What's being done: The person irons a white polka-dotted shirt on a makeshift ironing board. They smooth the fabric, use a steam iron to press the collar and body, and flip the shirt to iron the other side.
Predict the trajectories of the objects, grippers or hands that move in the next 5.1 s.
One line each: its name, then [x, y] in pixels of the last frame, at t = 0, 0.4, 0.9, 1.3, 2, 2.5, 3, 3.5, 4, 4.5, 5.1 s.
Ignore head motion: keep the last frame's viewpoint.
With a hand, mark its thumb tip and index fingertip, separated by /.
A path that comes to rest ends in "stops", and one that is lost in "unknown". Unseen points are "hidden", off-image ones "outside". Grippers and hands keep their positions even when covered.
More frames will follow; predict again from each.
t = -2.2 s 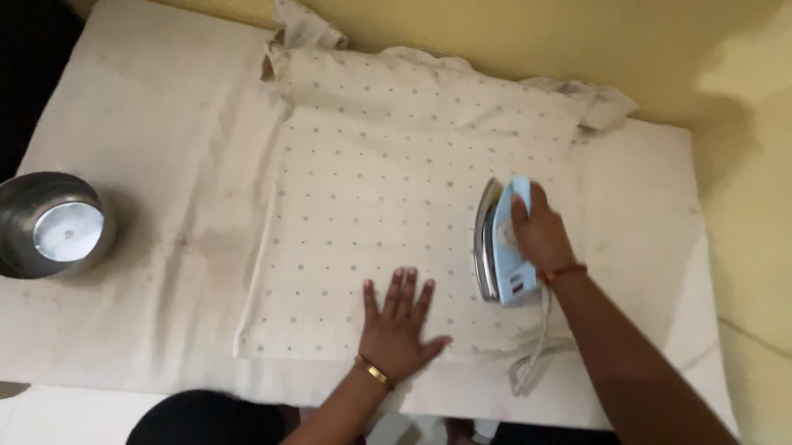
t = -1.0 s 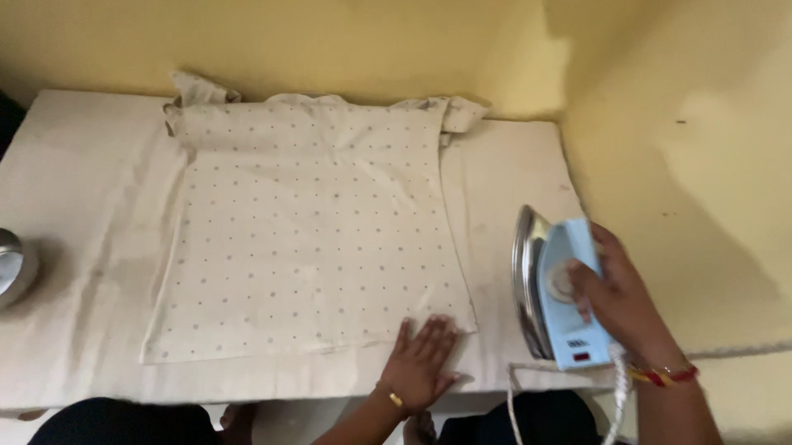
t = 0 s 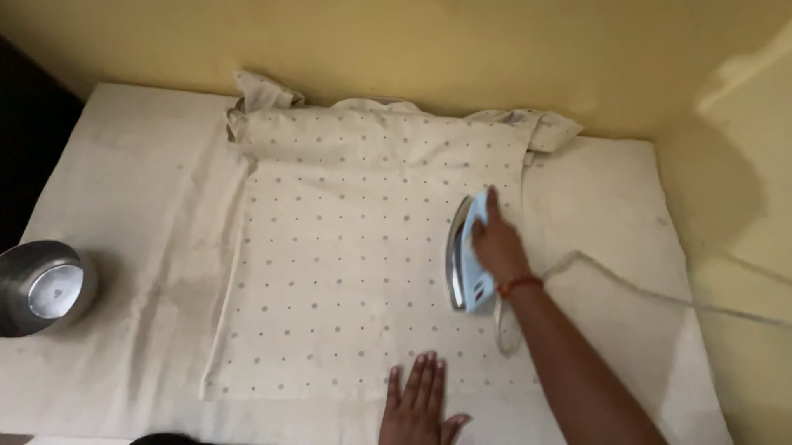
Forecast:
light blue clothes iron: [471, 253] [484, 288] [505, 228] [501, 285] [491, 336] [491, 320] [439, 315] [425, 346] [349, 339] [358, 216] [299, 287]
white polka-dotted shirt: [375, 250] [375, 250] [375, 250] [375, 250] [375, 250] [375, 250] [375, 250] [375, 250] [389, 245] [405, 261] [390, 249]
left hand: [466, 420]/[436, 368] [462, 418]/[434, 366] [460, 416]/[435, 366] [458, 408]/[434, 358] [452, 405]/[430, 355] [450, 402]/[431, 354] [404, 392]/[390, 343] [265, 318]/[234, 295] [253, 308]/[243, 307] [257, 314]/[250, 309] [249, 303]/[246, 309]
right hand: [477, 224]/[498, 189] [489, 254]/[510, 218] [514, 199]/[536, 173] [512, 250]/[536, 220] [501, 303]/[526, 270] [496, 288]/[518, 254] [437, 280]/[453, 241] [419, 311]/[432, 268] [352, 314]/[372, 264] [356, 180]/[380, 147] [294, 254]/[313, 212]

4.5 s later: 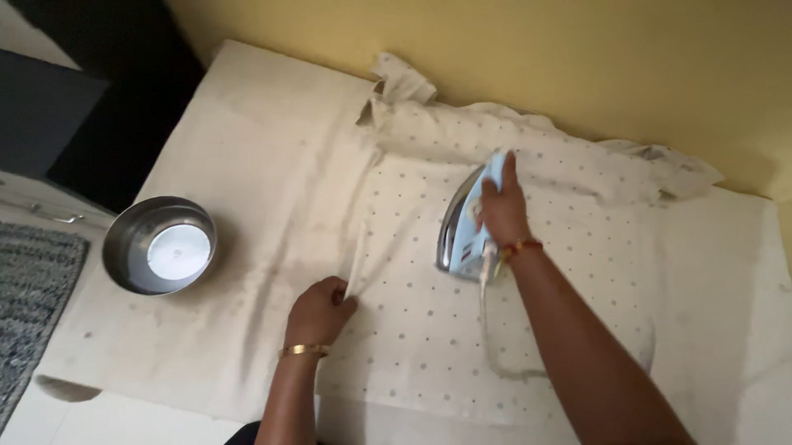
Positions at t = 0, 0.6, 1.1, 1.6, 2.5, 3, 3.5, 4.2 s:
light blue clothes iron: [471, 222] [415, 287] [381, 270] [374, 214] [469, 241] [451, 437] outside [557, 405]
white polka-dotted shirt: [507, 278] [496, 264] [493, 261] [496, 261] [503, 286] [497, 266] [498, 276] [498, 276]
left hand: [353, 302]/[342, 294] [349, 290]/[340, 294] [334, 286]/[331, 295] [326, 276]/[328, 298] [350, 304]/[336, 307] [348, 303]/[333, 303] [350, 339]/[324, 341] [323, 382]/[304, 377]
right hand: [483, 186]/[511, 156] [418, 253]/[439, 211] [379, 236]/[397, 193] [373, 176]/[395, 140] [486, 202]/[515, 174] [461, 415]/[486, 363] outside [566, 431]/[554, 410]

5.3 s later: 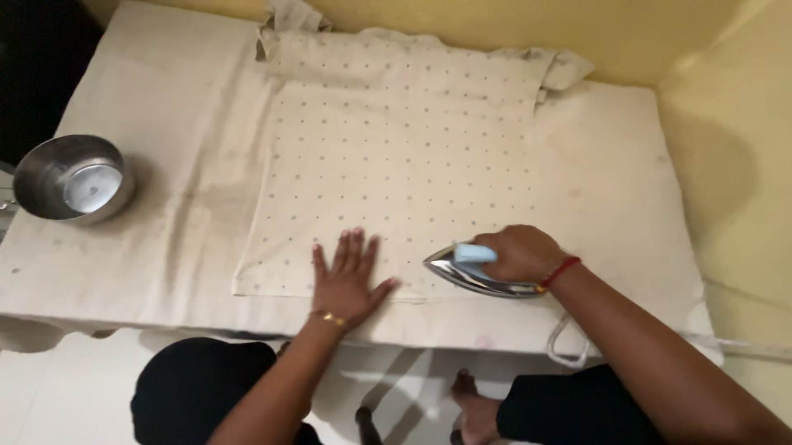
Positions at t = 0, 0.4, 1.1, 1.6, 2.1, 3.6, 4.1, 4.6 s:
light blue clothes iron: [488, 269] [532, 270] [596, 273] [698, 214] [685, 230] stops
white polka-dotted shirt: [398, 173] [398, 173] [398, 173] [398, 173] [398, 173] [405, 205] [409, 209] [409, 213]
left hand: [393, 281]/[372, 238] [337, 285]/[312, 241] [330, 281]/[306, 241] [330, 281]/[307, 242] [328, 282]/[303, 243] [241, 310]/[228, 315] [227, 297]/[226, 308] [224, 302]/[225, 311]
right hand: [485, 267]/[475, 251] [512, 263]/[505, 252] [577, 252]/[573, 241] [669, 229]/[684, 220] [636, 270]/[657, 254] [543, 314]/[554, 304] [553, 311]/[553, 321] [560, 314]/[559, 319]

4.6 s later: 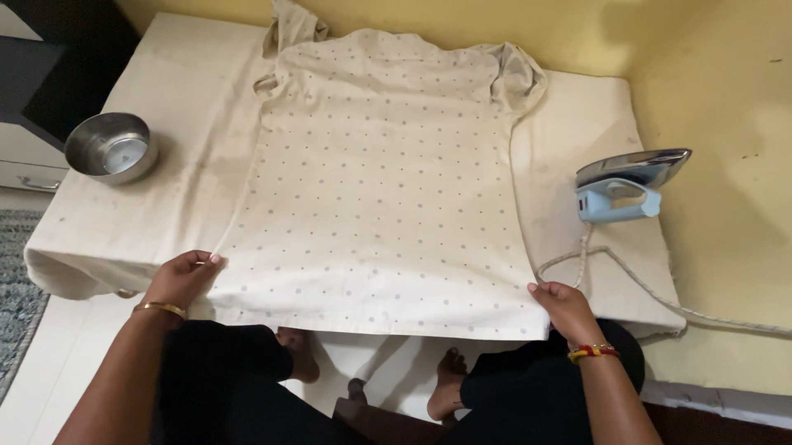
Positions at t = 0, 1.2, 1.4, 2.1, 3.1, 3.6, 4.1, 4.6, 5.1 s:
light blue clothes iron: [625, 187] [625, 187] [625, 187] [625, 187] [625, 187] [625, 187] [625, 187] [547, 190] [413, 252]
white polka-dotted shirt: [386, 188] [399, 79] [402, 52] [397, 167] [412, 43] [405, 151] [404, 163] [400, 162] [398, 160]
left hand: [220, 259]/[222, 269] [140, 17]/[154, 16] [168, 60]/[184, 64] [284, 251]/[273, 218] outside [263, 248]/[279, 241] [280, 261]/[275, 245] [283, 251]/[263, 248] [273, 249]/[262, 253]
right hand: [529, 287]/[531, 295] [659, 81]/[655, 62] [640, 120]/[631, 108] [503, 266]/[510, 247] [630, 72]/[631, 58] [532, 265]/[523, 258] [623, 230]/[676, 234] [551, 188]/[557, 185] [387, 266]/[402, 259]

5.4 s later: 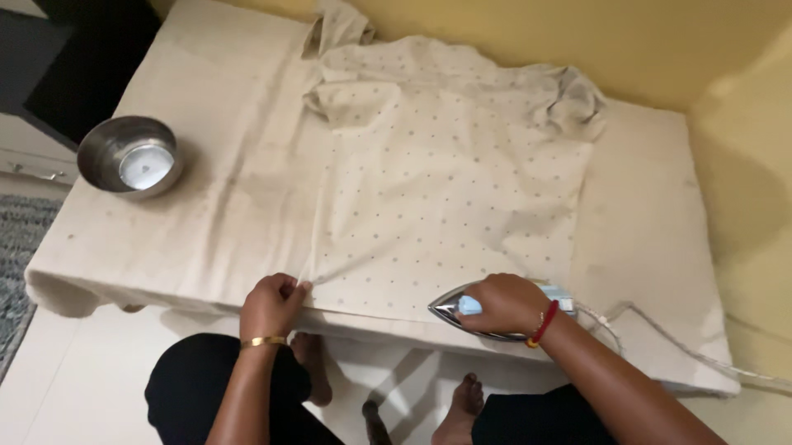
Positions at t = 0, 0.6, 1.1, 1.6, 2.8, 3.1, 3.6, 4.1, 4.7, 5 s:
light blue clothes iron: [495, 310] [470, 318] [409, 295] [527, 334] [718, 257] [740, 256] stops
white polka-dotted shirt: [449, 185] [445, 191] [445, 188] [450, 195] [447, 199] [447, 198] [455, 173] [470, 200] [446, 222] [447, 228]
left hand: [308, 286]/[295, 289] [296, 284]/[282, 289] [295, 282]/[283, 291] [296, 283]/[283, 289] [298, 289]/[286, 262] [291, 280]/[294, 259] [261, 231]/[260, 216] [240, 202]/[228, 205] [286, 360]/[285, 340] [247, 361]/[247, 337]
right hand: [462, 319]/[470, 307] [430, 321]/[437, 306] [366, 311]/[381, 297] [481, 323]/[494, 313] [738, 272]/[727, 270] [621, 327]/[628, 311] [630, 269]/[637, 265] [727, 268]/[731, 268] [611, 364]/[607, 345] [651, 389]/[644, 372]

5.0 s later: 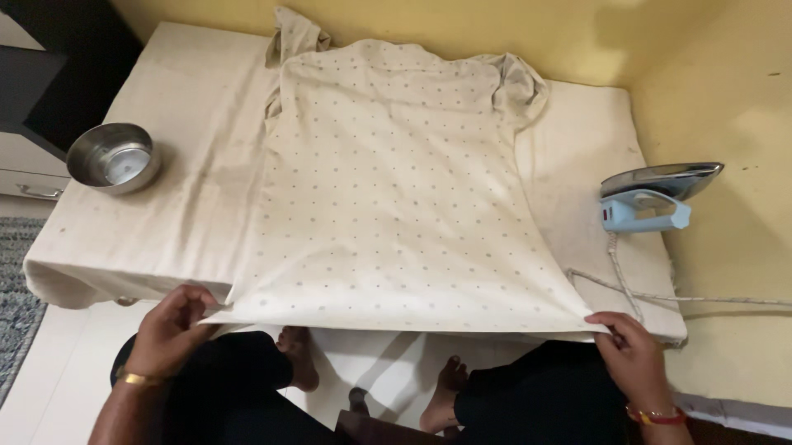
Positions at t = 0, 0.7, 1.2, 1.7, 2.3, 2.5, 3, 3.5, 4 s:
white polka-dotted shirt: [394, 195] [397, 209] [404, 196] [397, 223] [402, 214] [402, 212] [399, 214] [394, 206] [394, 206]
left hand: [219, 325]/[219, 303] [266, 356]/[269, 339] [271, 250]/[257, 267] [247, 313]/[243, 313] [256, 277]/[249, 280] [264, 282]/[252, 282] [251, 294]/[242, 291] [393, 283]/[397, 249] [294, 264]/[271, 239]
right hand: [597, 332]/[591, 317] [512, 356]/[507, 345] [527, 270]/[535, 279] [539, 322]/[544, 327] [536, 300]/[538, 311] [534, 313]/[539, 320] [548, 324]/[547, 329] [415, 282]/[418, 250] [550, 290]/[564, 266]

